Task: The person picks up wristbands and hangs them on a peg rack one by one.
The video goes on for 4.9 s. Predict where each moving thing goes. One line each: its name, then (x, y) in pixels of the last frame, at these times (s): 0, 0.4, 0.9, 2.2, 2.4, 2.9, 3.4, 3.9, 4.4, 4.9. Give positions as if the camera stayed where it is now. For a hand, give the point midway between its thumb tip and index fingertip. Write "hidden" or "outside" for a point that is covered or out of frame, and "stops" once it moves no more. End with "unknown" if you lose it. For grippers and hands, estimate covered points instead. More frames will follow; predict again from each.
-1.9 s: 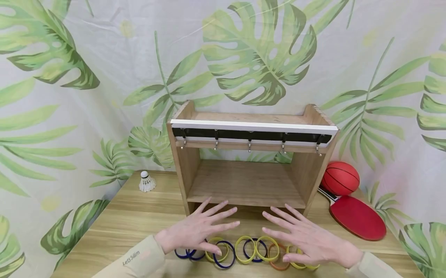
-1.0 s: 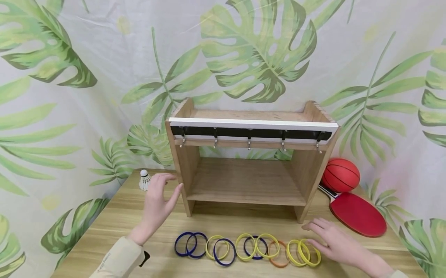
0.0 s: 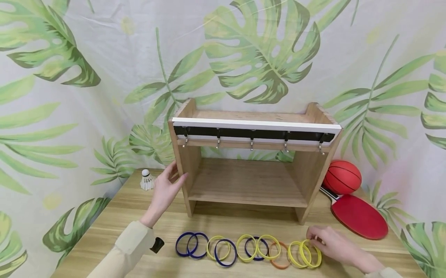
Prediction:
yellow wristband: (311, 253) (300, 248) (265, 223) (189, 154) stops
yellow wristband: (299, 254) (299, 254) (299, 254) (299, 254) (299, 254) (299, 254) (299, 254) (300, 253) (274, 229) (238, 170)
right hand: (299, 240) (292, 234) (258, 212) (181, 144) (181, 144) (228, 185) (284, 236) (288, 238) (265, 216) (233, 160)

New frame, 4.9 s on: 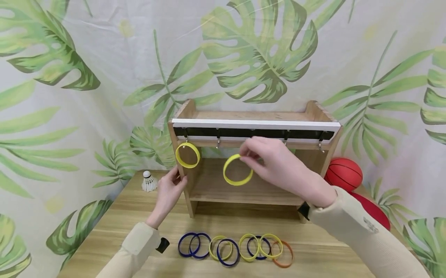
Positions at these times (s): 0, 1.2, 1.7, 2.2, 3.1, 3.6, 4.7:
yellow wristband: (238, 170) (218, 156) stops
yellow wristband: (271, 246) (271, 246) (271, 246) (271, 246) (263, 215) (256, 166) (251, 157)
right hand: (233, 160) (220, 153) (254, 212) (266, 233) (257, 206) (252, 157) (254, 168)

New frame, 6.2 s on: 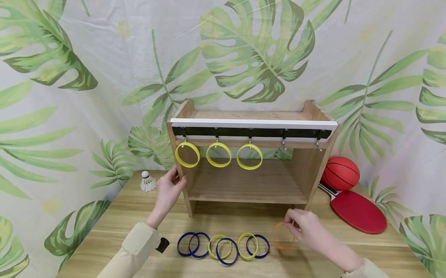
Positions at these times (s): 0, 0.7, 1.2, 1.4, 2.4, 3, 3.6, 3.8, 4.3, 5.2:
orange wristband: (284, 236) (285, 161) (284, 158) stops
yellow wristband: (247, 246) (247, 246) (247, 246) (247, 246) (247, 246) (247, 246) (250, 245) (259, 228) (307, 174) (317, 158)
right hand: (277, 222) (284, 152) (282, 151) (284, 154) (248, 237) (245, 237) (246, 231) (257, 219) (309, 168) (318, 162)

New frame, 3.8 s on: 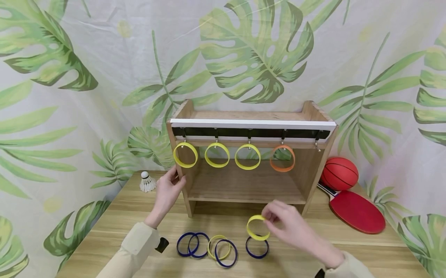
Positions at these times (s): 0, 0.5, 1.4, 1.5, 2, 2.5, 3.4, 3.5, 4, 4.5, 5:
yellow wristband: (259, 228) (306, 173) (315, 158) stops
blue wristband: (257, 246) (257, 246) (257, 246) (257, 246) (257, 246) (259, 247) (227, 196) (214, 188) (184, 156) stops
right hand: (256, 219) (308, 168) (317, 162) (307, 174) (263, 233) (258, 238) (222, 185) (211, 176) (180, 146) (179, 144) (193, 170)

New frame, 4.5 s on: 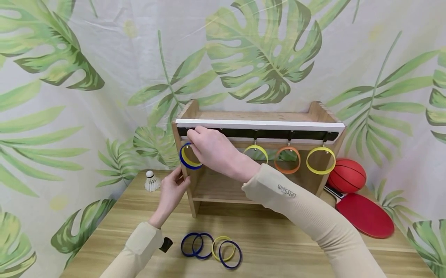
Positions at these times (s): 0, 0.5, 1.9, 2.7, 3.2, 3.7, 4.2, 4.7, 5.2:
blue wristband: (230, 254) (230, 254) (228, 249) (219, 158) (221, 155) stops
right hand: (184, 144) (198, 171) (225, 235) (218, 151) (217, 147) (223, 161) (223, 227) (223, 238) (224, 231)

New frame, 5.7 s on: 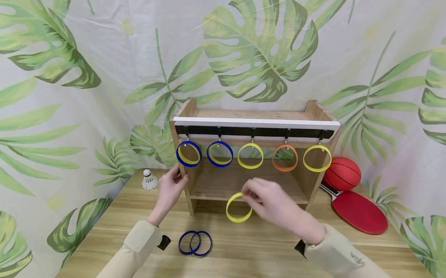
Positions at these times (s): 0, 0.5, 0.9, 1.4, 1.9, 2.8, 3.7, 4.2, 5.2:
yellow wristband: (239, 208) (252, 154) stops
blue wristband: (201, 243) (201, 243) (201, 243) (201, 243) (201, 243) (201, 243) (234, 217) (274, 173) (286, 159)
right hand: (235, 195) (251, 147) (249, 146) (249, 151) (217, 216) (201, 233) (231, 207) (272, 165) (282, 149)

